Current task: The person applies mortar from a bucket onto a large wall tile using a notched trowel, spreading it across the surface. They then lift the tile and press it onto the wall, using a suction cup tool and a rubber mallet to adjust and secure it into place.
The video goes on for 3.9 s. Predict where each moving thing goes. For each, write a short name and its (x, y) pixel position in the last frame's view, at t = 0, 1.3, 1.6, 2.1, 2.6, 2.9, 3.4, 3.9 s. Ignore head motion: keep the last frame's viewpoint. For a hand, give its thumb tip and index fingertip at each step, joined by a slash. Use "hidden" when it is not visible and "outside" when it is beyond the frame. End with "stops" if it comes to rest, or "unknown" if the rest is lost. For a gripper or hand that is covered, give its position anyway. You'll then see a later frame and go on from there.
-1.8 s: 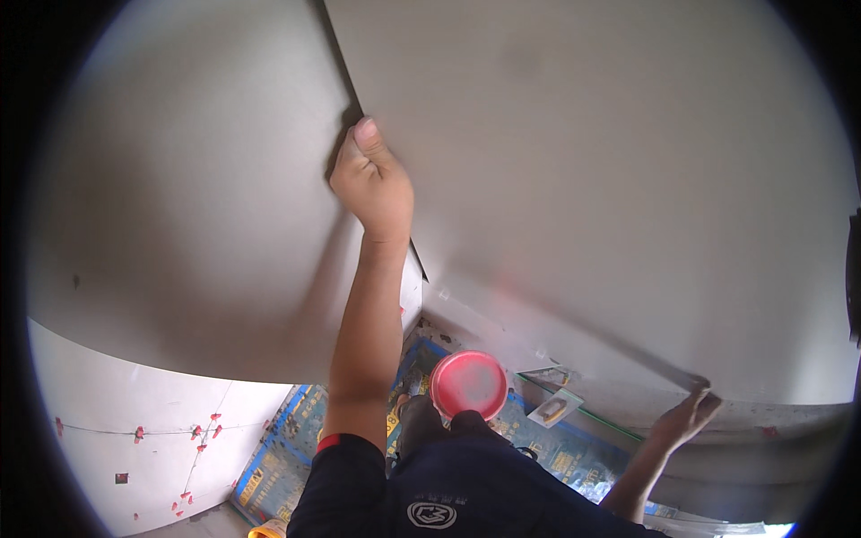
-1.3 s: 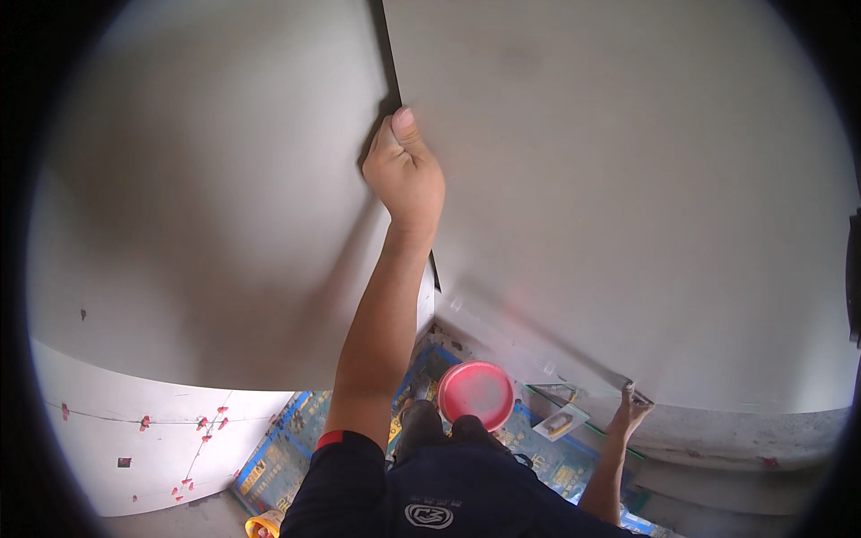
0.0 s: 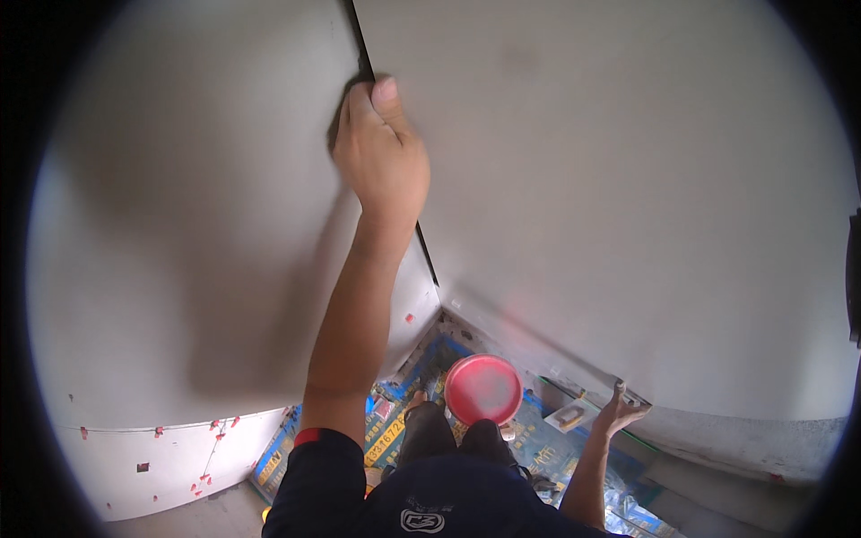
large beige wall tile: (605, 202) (581, 234) (582, 232) (605, 207) (643, 94) (634, 76) (557, 204) (544, 238)
left hand: (385, 79)/(388, 97) (477, 277)/(450, 241) (473, 266)/(452, 236) (477, 266)/(449, 233) (474, 257)/(446, 225) (473, 272)/(440, 247) (468, 236)/(439, 209) (480, 234)/(448, 208)
right hand: (618, 378)/(649, 390) (616, 379)/(662, 404) (617, 378)/(658, 400) (625, 377)/(654, 384) (621, 365)/(646, 386) (597, 360)/(631, 390) (604, 339)/(640, 351) (607, 323)/(638, 333)

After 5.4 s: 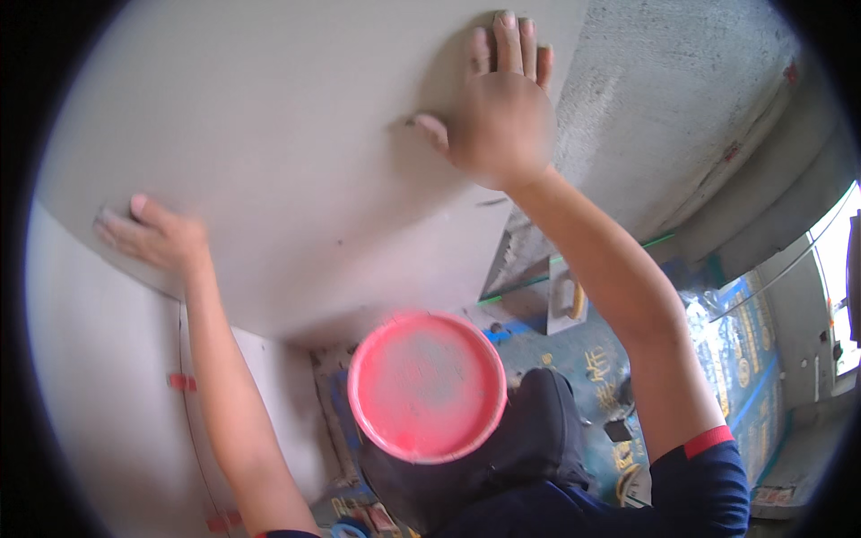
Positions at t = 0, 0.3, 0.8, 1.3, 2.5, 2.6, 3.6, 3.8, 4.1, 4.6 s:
large beige wall tile: (303, 114) (257, 106) stops
blue-grey suction cup tile vibrator: (623, 420) (623, 420) (623, 420) (623, 420) hidden hidden (399, 202) (376, 206) (378, 199) (404, 220)
right hand: (425, 107)/(473, 30) (464, 173)/(493, 101) (576, 415)/(577, 411) (565, 407)/(575, 397) unknown

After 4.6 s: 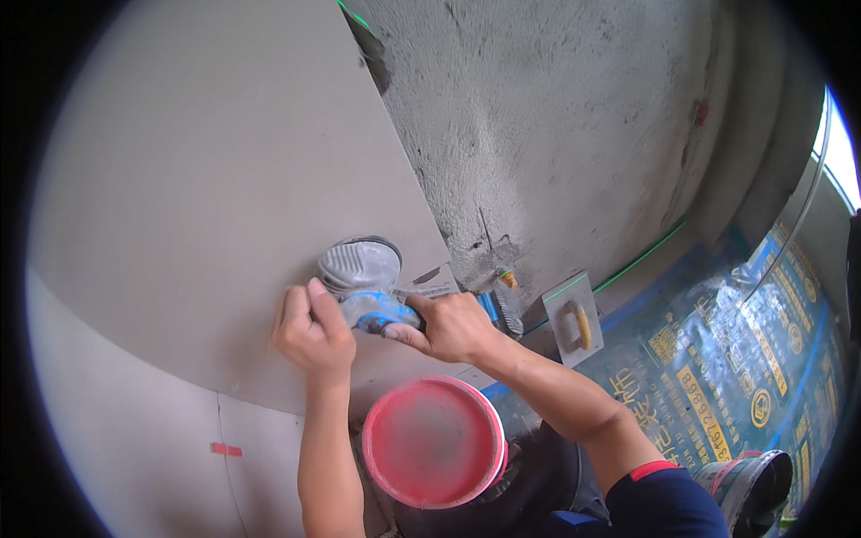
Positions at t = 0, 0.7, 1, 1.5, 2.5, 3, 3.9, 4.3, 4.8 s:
blue-grey suction cup tile vibrator: (374, 301) (242, 261) (299, 346) (246, 286) hidden (146, 27) (420, 85) (387, 232) (437, 300)
left hand: (313, 284)/(317, 310) (92, 237)/(100, 268) (134, 311)/(135, 332) (68, 246)/(71, 270) unknown
right hand: (388, 333)/(413, 309) (179, 304)/(226, 271) (214, 367)/(242, 335) (146, 327)/(190, 287) unknown

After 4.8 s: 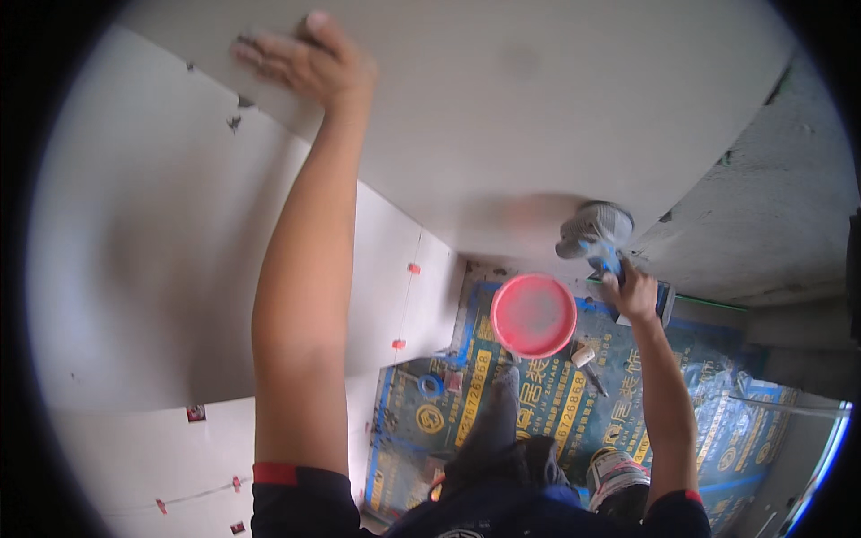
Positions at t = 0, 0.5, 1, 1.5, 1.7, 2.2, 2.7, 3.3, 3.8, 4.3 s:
blue-grey suction cup tile vibrator: (600, 249) (548, 233) (542, 217) (594, 296) (580, 347) (577, 292) (560, 266) (536, 340) (607, 252) (707, 58)
left hand: (331, 22)/(253, 41) (325, 15)/(243, 34) (360, 37)/(266, 42) (336, 24)/(253, 28) (335, 29)/(260, 36) (395, 97)/(336, 100) (324, 85)/(304, 82) (367, 82)/(307, 86) (531, 42)/(499, 38) unknown
right hand: (601, 279)/(619, 268) (551, 262)/(568, 247) (552, 262)/(569, 259) (597, 328)/(606, 318) (579, 367)/(585, 370) (580, 317)/(592, 310) (558, 286)/(573, 278) (541, 358)/(550, 346) (612, 295)/(616, 285) (685, 95)/(672, 120)

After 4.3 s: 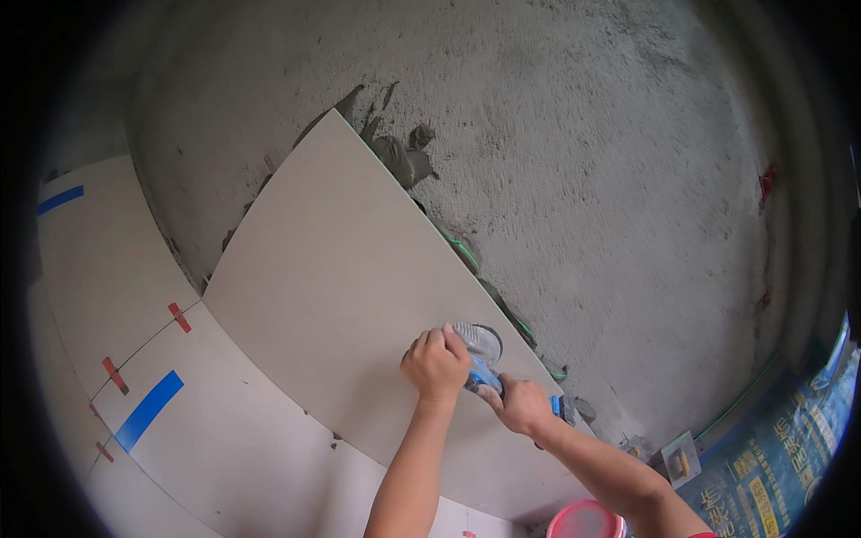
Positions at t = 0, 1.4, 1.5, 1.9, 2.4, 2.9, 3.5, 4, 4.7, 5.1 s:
blue-grey suction cup tile vibrator: (480, 366) (405, 309) (405, 308) (406, 306) (505, 477) (523, 479) (578, 464) (587, 445) (582, 456) (687, 513)
left hand: (445, 326)/(444, 342) (351, 270)/(356, 288) (348, 270)/(354, 287) (342, 285)/(343, 295) (505, 466)/(515, 470) (529, 472)/(536, 479) (561, 462)/(563, 469) (552, 468)/(555, 475) (557, 458)/(559, 462) (552, 433)/(524, 429)
right hand: (480, 387)/(504, 389) (398, 332)/(438, 347) (396, 331)/(435, 346) (394, 335)/(439, 340) (551, 475)/(569, 452) (582, 474)/(592, 458) (596, 467)/(614, 450) (592, 470)/(610, 453) (589, 469)/(614, 451) (711, 494)/(713, 504)

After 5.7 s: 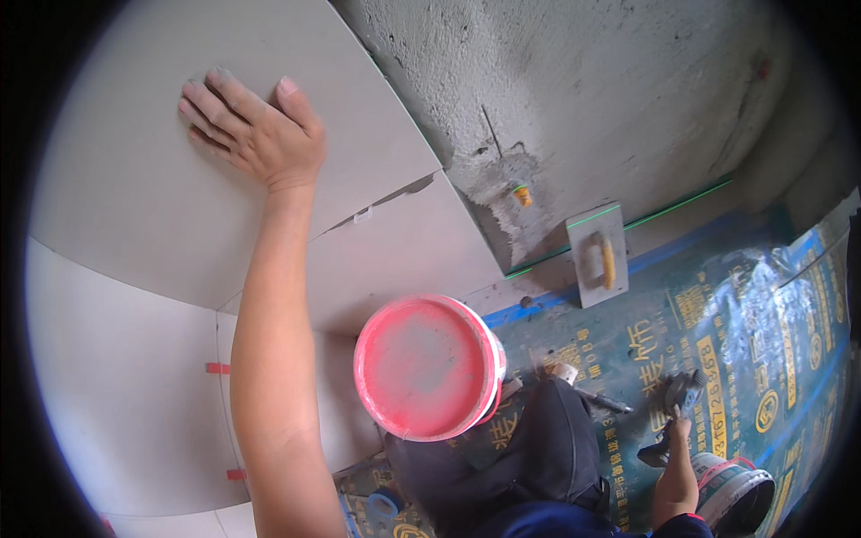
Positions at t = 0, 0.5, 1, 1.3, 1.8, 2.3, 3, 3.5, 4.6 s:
white-headed rubber mallet: (572, 383) (565, 384) (612, 296) (529, 134) (444, 109) (549, 103) (466, 111) (560, 260) (350, 292)
left hand: (295, 79)/(220, 69) (288, 92)/(216, 79) (290, 87)/(222, 72) (294, 88)/(227, 75) (296, 85)/(234, 72) (282, 100)/(233, 71) (276, 110)/(235, 76) (272, 105)/(232, 76) (271, 86)/(243, 59)
right hand: (672, 407)/(673, 417) (582, 398)/(590, 392) (597, 337)/(595, 349) (538, 217)/(517, 258) (478, 177)/(469, 227) (534, 172)/(510, 218) (491, 181)/(480, 229) (572, 305)/(564, 328) (413, 282)/(427, 267)

